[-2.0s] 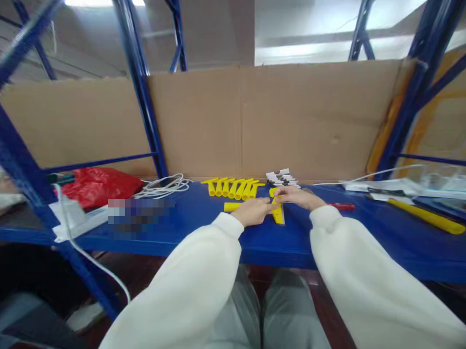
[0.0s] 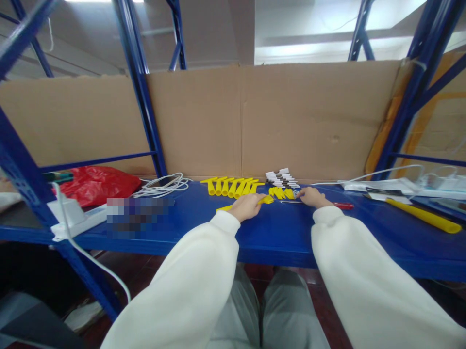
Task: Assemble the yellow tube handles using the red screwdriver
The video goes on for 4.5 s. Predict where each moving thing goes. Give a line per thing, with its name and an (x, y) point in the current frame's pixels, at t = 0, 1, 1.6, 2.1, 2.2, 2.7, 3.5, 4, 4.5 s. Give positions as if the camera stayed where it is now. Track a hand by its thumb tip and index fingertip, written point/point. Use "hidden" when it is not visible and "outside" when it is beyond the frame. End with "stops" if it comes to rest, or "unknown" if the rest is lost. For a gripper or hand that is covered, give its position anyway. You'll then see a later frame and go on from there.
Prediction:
yellow scraper with tube handle: (265, 200) (265, 200) (266, 196) (250, 180) (240, 190) (245, 213) stops
left hand: (258, 203)/(266, 194) (259, 203)/(267, 196) (258, 200)/(267, 191) (253, 177)/(255, 172) (245, 172)/(242, 177) (261, 201)/(257, 197) (264, 202)/(262, 201) stops

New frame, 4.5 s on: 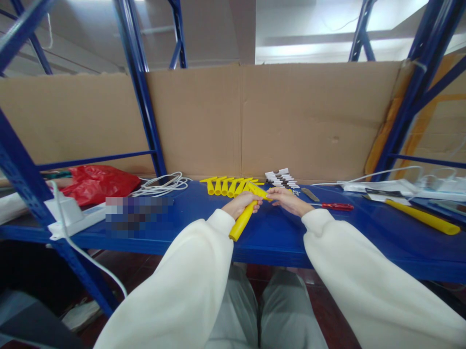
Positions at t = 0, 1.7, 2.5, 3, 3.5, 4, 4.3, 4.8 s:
red screwdriver: (328, 206) (324, 205) (310, 197) (310, 197) (306, 196) (303, 200) stops
left hand: (262, 200)/(263, 197) (255, 198)/(254, 197) (260, 200)/(257, 201) (259, 201)/(258, 202) (255, 202)/(255, 204) (253, 202)/(252, 202) stops
right hand: (264, 197)/(265, 194) (319, 206)/(324, 205) (308, 198)/(309, 198) (308, 198)/(308, 198) (306, 196)/(300, 195) (304, 199)/(301, 199) stops

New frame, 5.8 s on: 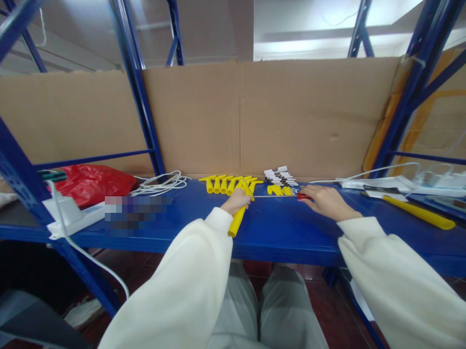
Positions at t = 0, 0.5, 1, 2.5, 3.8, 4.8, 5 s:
right hand: (301, 196)/(299, 195) (303, 195)/(301, 193) (305, 191)/(303, 194) (305, 191)/(307, 193) (305, 186)/(304, 189) (302, 191)/(305, 190) (302, 197)/(304, 195)

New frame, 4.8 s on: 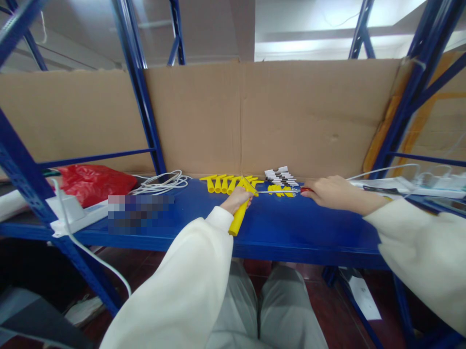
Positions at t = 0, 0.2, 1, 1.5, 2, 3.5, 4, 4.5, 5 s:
red screwdriver: (305, 190) (306, 195) (305, 195) (305, 196) (305, 195) (297, 195) (298, 197) (298, 202) (298, 202)
right hand: (302, 191)/(305, 191) (302, 197)/(304, 195) (303, 195)/(307, 197) (303, 197)/(305, 196) (305, 196)/(305, 194) (296, 193)/(297, 194) (296, 198)/(295, 199) (293, 203)/(294, 202) (293, 203)/(295, 204)

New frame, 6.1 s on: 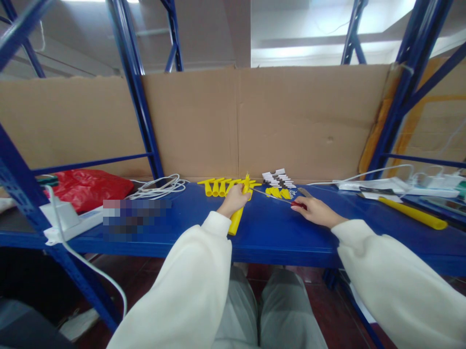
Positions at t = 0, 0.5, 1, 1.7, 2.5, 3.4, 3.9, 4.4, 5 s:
yellow scraper with tube handle: (240, 209) (239, 210) (240, 210) (243, 207) (229, 202) (226, 203) (227, 201) (226, 200) (225, 204)
left hand: (248, 194)/(248, 194) (249, 192)/(248, 190) (247, 193)/(246, 190) (253, 193)/(250, 181) (249, 202)/(259, 195) (252, 203)/(261, 197) (249, 204)/(262, 199) (253, 204)/(261, 200) (251, 197)/(258, 190)
right hand: (291, 205)/(292, 209) (301, 205)/(301, 207) (293, 198)/(295, 203) (294, 197)/(293, 199) (289, 198)/(291, 198) (259, 199)/(263, 202) (260, 201)/(262, 204) (258, 203)/(259, 203) (262, 194)/(262, 182)

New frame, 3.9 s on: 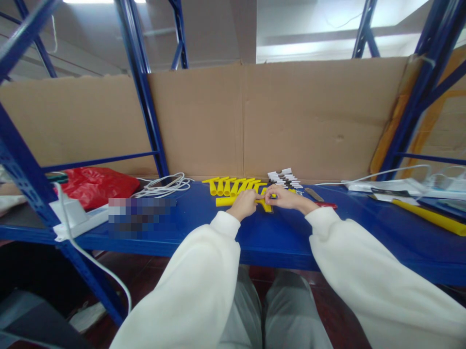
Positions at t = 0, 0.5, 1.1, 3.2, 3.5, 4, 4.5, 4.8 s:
yellow scraper with tube handle: (232, 201) (231, 199) (230, 204) (253, 210) stops
left hand: (254, 203)/(267, 198) (258, 203)/(266, 200) (256, 197)/(263, 189) (266, 199)/(264, 183) (266, 200)/(265, 184) (267, 201)/(266, 185) stops
right hand: (265, 201)/(267, 204) (263, 202)/(264, 203) (268, 193)/(267, 182) (295, 188)/(299, 191) (279, 183)/(283, 185) (267, 187)/(271, 189) (266, 187)/(271, 186) (264, 187)/(269, 184)

